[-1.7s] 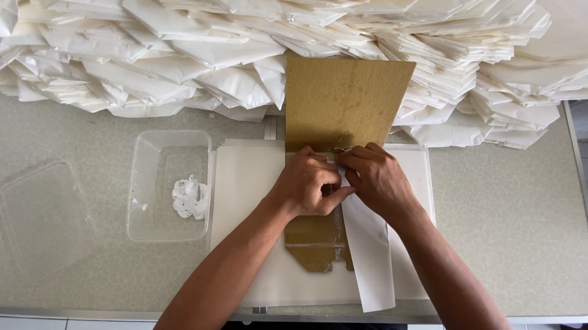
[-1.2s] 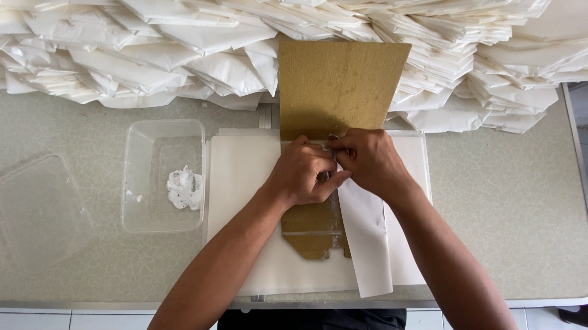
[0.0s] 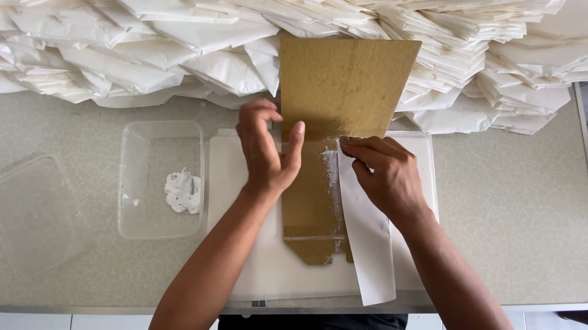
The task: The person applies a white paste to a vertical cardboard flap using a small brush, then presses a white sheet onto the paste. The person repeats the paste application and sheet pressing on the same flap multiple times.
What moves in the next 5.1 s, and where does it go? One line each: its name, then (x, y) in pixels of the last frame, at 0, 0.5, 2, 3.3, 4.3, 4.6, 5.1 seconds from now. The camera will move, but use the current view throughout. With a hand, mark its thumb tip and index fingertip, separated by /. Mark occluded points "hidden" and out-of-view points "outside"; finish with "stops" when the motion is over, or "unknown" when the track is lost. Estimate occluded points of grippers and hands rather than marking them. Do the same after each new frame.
small brown cardboard paste spreader: (347, 143) (336, 159) (191, 189) (261, 177) (339, 170) (345, 154) (348, 156)
left hand: (299, 126)/(279, 121) (308, 141)/(285, 108) (308, 141)/(285, 107) (310, 139)/(286, 107) (307, 140)/(286, 114) stops
right hand: (361, 154)/(343, 151) (348, 163)/(333, 161) (204, 183)/(192, 196) (272, 181)/(269, 167) (352, 181)/(336, 180) (363, 163)/(341, 160) (367, 163)/(343, 162)

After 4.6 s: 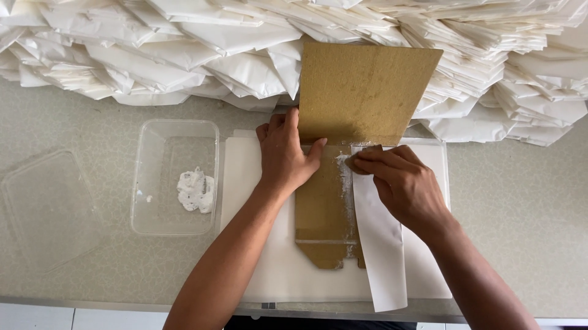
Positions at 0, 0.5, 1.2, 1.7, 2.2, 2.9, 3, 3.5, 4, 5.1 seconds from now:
small brown cardboard paste spreader: (360, 159) (364, 162) (349, 163) (349, 184) (360, 162) (362, 160) (362, 159) (353, 200) (365, 171) (189, 207)
right hand: (378, 169)/(356, 165) (382, 169)/(358, 168) (365, 164)/(346, 169) (363, 186)/(343, 186) (379, 165)/(357, 168) (378, 161)/(356, 165) (380, 159)/(358, 160) (367, 199)/(346, 202) (379, 178)/(361, 181) (191, 198)/(194, 209)

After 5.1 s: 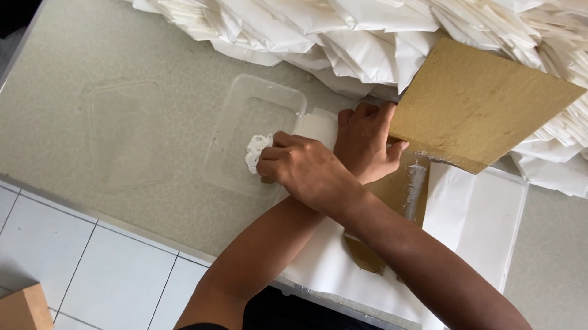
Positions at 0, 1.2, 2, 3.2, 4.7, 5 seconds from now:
small brown cardboard paste spreader: (267, 171) (304, 176) (452, 177) (427, 239) (421, 291) (456, 241)
right hand: (271, 162)/(270, 174) (294, 183)/(313, 208) (472, 200)/(476, 179) (434, 241)/(424, 250) (426, 290)/(410, 303) (468, 253)/(456, 240)

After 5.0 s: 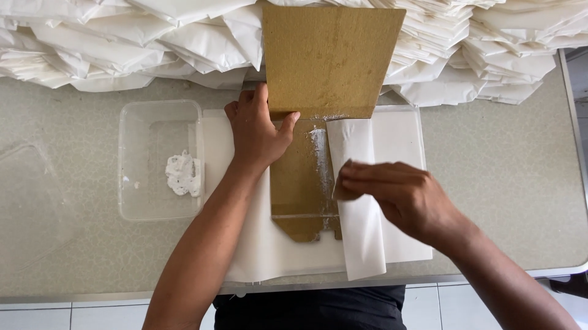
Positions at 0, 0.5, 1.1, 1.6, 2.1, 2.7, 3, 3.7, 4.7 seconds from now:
small brown cardboard paste spreader: (345, 182) (345, 261) (187, 182) (182, 166) (176, 182) (381, 146) (373, 190) (358, 223) (225, 199)
left hand: (295, 116)/(271, 101) (296, 114)/(271, 95) (295, 119)/(270, 98) (292, 115)/(272, 96) (294, 116)/(271, 101) (297, 115)/(272, 100) (297, 115)/(272, 95) (296, 115)/(271, 91) (298, 112)/(271, 87)
right hand: (360, 189)/(343, 182) (346, 268)/(338, 279) (199, 174)/(173, 175) (169, 192)/(187, 204) (183, 181)/(165, 186) (395, 153)/(394, 146) (389, 187)/(380, 183) (356, 234)/(355, 231) (257, 181)/(226, 186)

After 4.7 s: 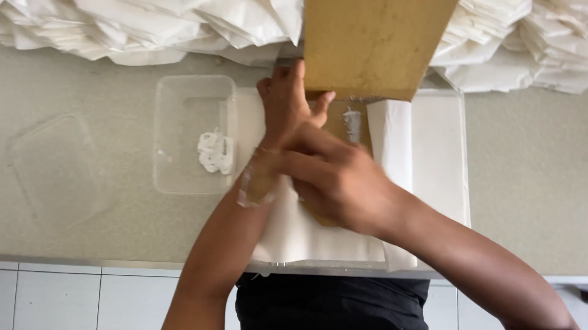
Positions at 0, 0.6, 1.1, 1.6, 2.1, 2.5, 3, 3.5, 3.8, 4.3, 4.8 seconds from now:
small brown cardboard paste spreader: (258, 178) (222, 146) stops
white paper sheet: (393, 170) (393, 170) (390, 176) (390, 174) (390, 177) (390, 181) (287, 184) (296, 183) (349, 187) (363, 185) (363, 187)
left hand: (331, 94)/(305, 66) (328, 98)/(306, 77) (322, 86)/(302, 52) (299, 113)/(280, 68) (298, 122)/(290, 74) (314, 148)/(305, 101) (275, 113)/(270, 89) (318, 87)/(319, 77) (363, 96)/(365, 86) (364, 99)/(363, 97) (364, 99)/(366, 95)
right hand: (295, 159)/(264, 163) (302, 126)/(302, 129) (397, 120)/(399, 104) (396, 118)/(395, 110) (395, 119)/(399, 99) (395, 120)/(401, 98) (398, 120)/(401, 99) (398, 120)/(401, 99) (396, 118)/(399, 101) (388, 122)/(400, 105) (386, 123)/(400, 105)

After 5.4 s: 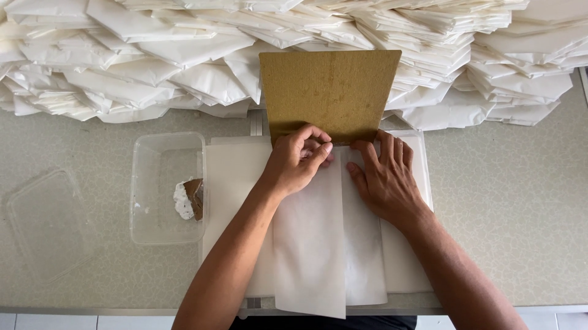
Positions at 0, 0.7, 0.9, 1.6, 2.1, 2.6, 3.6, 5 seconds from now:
left hand: (328, 147)/(330, 143) (307, 167)/(310, 151) (313, 160)/(310, 156) (309, 152)/(305, 153) (313, 153)/(309, 157) (309, 151)/(306, 154) (313, 164)/(314, 165) (326, 222)/(336, 208)

